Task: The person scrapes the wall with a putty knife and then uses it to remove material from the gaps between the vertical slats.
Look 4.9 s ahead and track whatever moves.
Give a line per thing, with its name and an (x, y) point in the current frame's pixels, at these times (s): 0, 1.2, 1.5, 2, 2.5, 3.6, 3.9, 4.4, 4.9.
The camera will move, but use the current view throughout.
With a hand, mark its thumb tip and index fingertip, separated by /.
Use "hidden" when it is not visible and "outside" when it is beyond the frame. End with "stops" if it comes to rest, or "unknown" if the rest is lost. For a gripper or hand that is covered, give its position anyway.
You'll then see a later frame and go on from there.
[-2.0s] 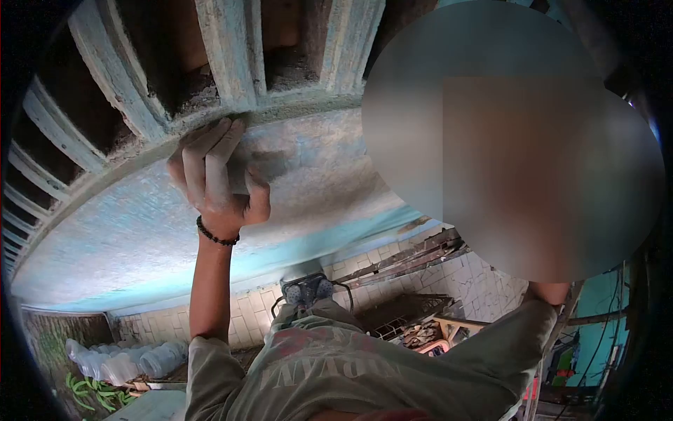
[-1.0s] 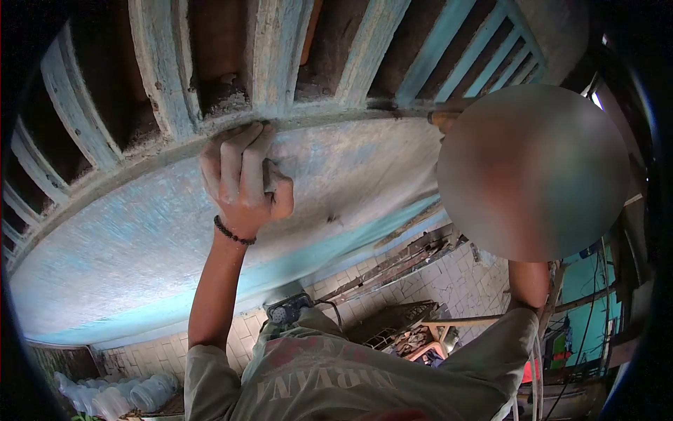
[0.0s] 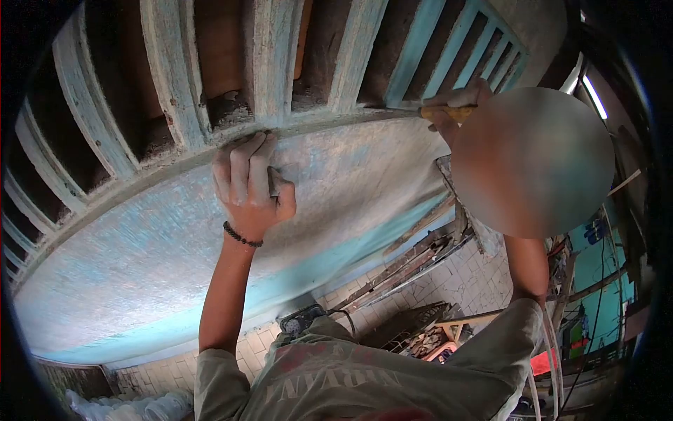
putty knife with yellow-brown handle: (426, 112) (433, 92) (420, 100) (424, 90) (420, 108) (432, 100) (432, 99) (427, 115) (436, 128)
right hand: (441, 110)/(446, 104) (440, 86)/(455, 82) (429, 97)/(443, 90) (438, 82)/(447, 77) (431, 104)/(447, 100) (443, 102)/(456, 93) (443, 104)/(455, 97) (429, 112)/(439, 99) (442, 132)/(454, 122)

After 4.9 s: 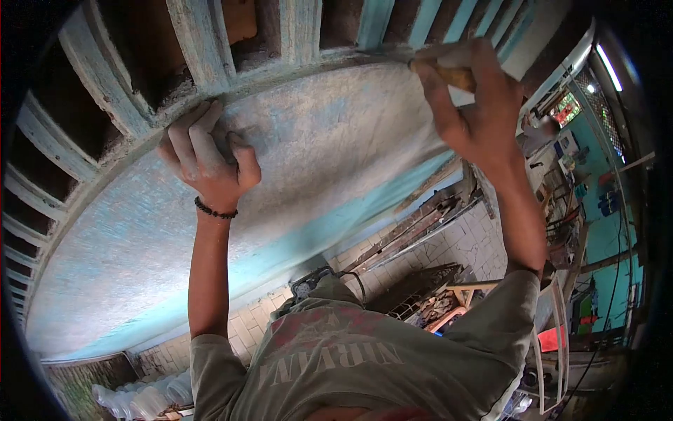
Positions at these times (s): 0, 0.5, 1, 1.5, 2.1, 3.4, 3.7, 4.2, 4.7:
putty knife with yellow-brown handle: (415, 65) (381, 66) (321, 72) (336, 48) (258, 4) (247, 1) outside outside outside
left hand: (236, 139)/(219, 103) (227, 167)/(216, 127) (170, 186)/(153, 156) (208, 167)/(196, 130) (175, 162)/(158, 142) (185, 171)/(161, 133) (181, 168)/(162, 132) (185, 167)/(161, 131) (186, 164)/(162, 132)
right hand: (425, 70)/(439, 57) (394, 68)/(415, 54) (324, 59)/(340, 42) (340, 23)/(357, 10) outside (243, 0)/outside outside outside outside

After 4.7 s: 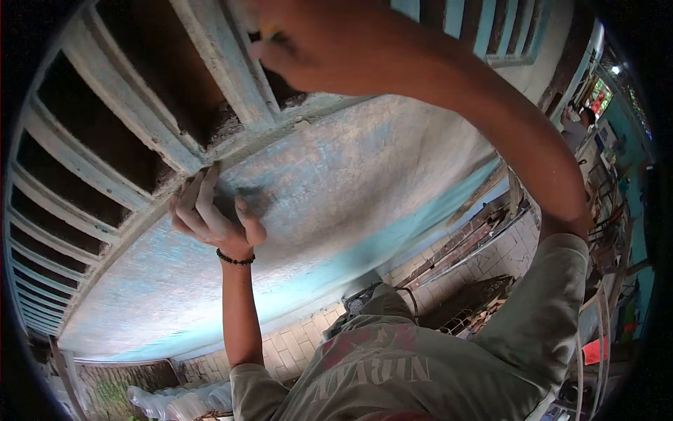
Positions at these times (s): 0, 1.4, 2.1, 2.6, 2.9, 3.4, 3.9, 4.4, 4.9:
putty knife with yellow-brown handle: (268, 31) (282, 57) (272, 62) (264, 54) hidden hidden hidden hidden hidden
right hand: (267, 43)/(257, 14) (304, 45)/(297, 27) (237, 26)/outside (256, 66)/(263, 37) (267, 59)/(286, 31) (271, 76)/(266, 51) (282, 86)/(274, 48) (279, 112)/(269, 84) (303, 93)/(279, 63)

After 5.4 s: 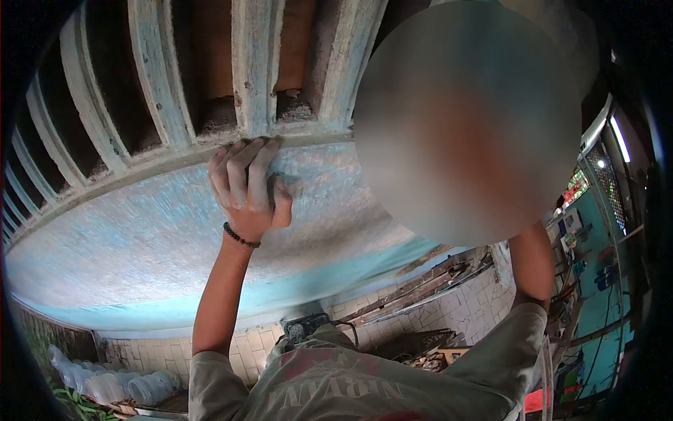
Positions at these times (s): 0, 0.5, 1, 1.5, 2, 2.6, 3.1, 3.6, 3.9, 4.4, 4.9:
putty knife with yellow-brown handle: hidden (421, 123) (417, 102) (436, 49) (437, 120) (421, 112) (436, 132) (412, 147) (405, 153) (381, 151) (368, 144)
right hand: (413, 124)/(425, 100) (426, 121)/(447, 101) (425, 103)/(440, 87) (447, 50)/(468, 42) (444, 124)/(462, 101) (423, 111)/(436, 82) (443, 134)/(459, 117) (421, 157)/(440, 149) (413, 162)/(428, 148) (389, 163)/(403, 144) (375, 154)/(390, 136)

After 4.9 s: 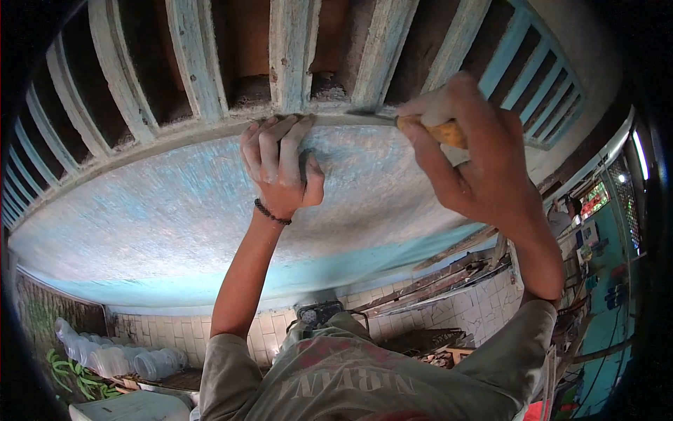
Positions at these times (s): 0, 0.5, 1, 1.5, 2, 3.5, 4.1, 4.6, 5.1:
putty knife with yellow-brown handle: (405, 123) (388, 118) (375, 119) (414, 126) (453, 132) (445, 125) (440, 123) (448, 123) (435, 140)
right hand: (411, 133)/(426, 116) (391, 129)/(404, 102) (377, 122)/(395, 109) (425, 128)/(434, 112) (464, 129)/(469, 119) (452, 125)/(464, 120) (450, 121)/(460, 118) (458, 120)/(471, 121) (447, 143)/(460, 142)

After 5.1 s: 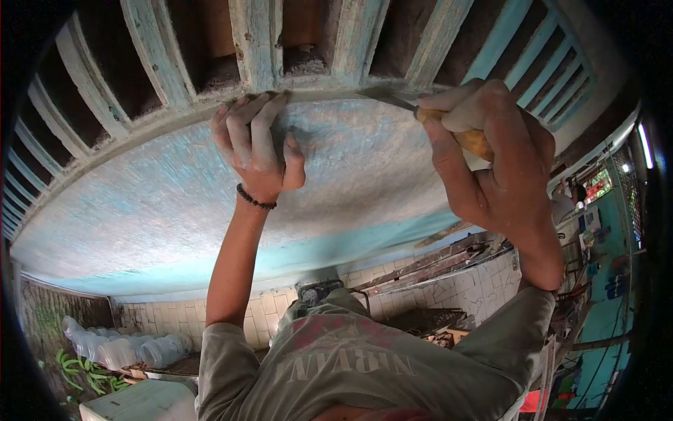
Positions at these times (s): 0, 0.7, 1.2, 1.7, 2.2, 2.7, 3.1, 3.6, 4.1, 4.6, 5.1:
putty knife with yellow-brown handle: (423, 114) (420, 106) (415, 127) (418, 113) (414, 128) (424, 115) (430, 103) (418, 117) (417, 124) (430, 123) (420, 205)
right hand: (439, 117)/(454, 117) (421, 120)/(431, 112) (420, 145)/(434, 148) (424, 131)/(441, 134) (423, 143)/(437, 142) (436, 130)/(453, 135) (440, 117)/(458, 124) (430, 130)/(446, 134) (427, 141)/(442, 147) (441, 131)/(453, 128) (431, 218)/(455, 207)

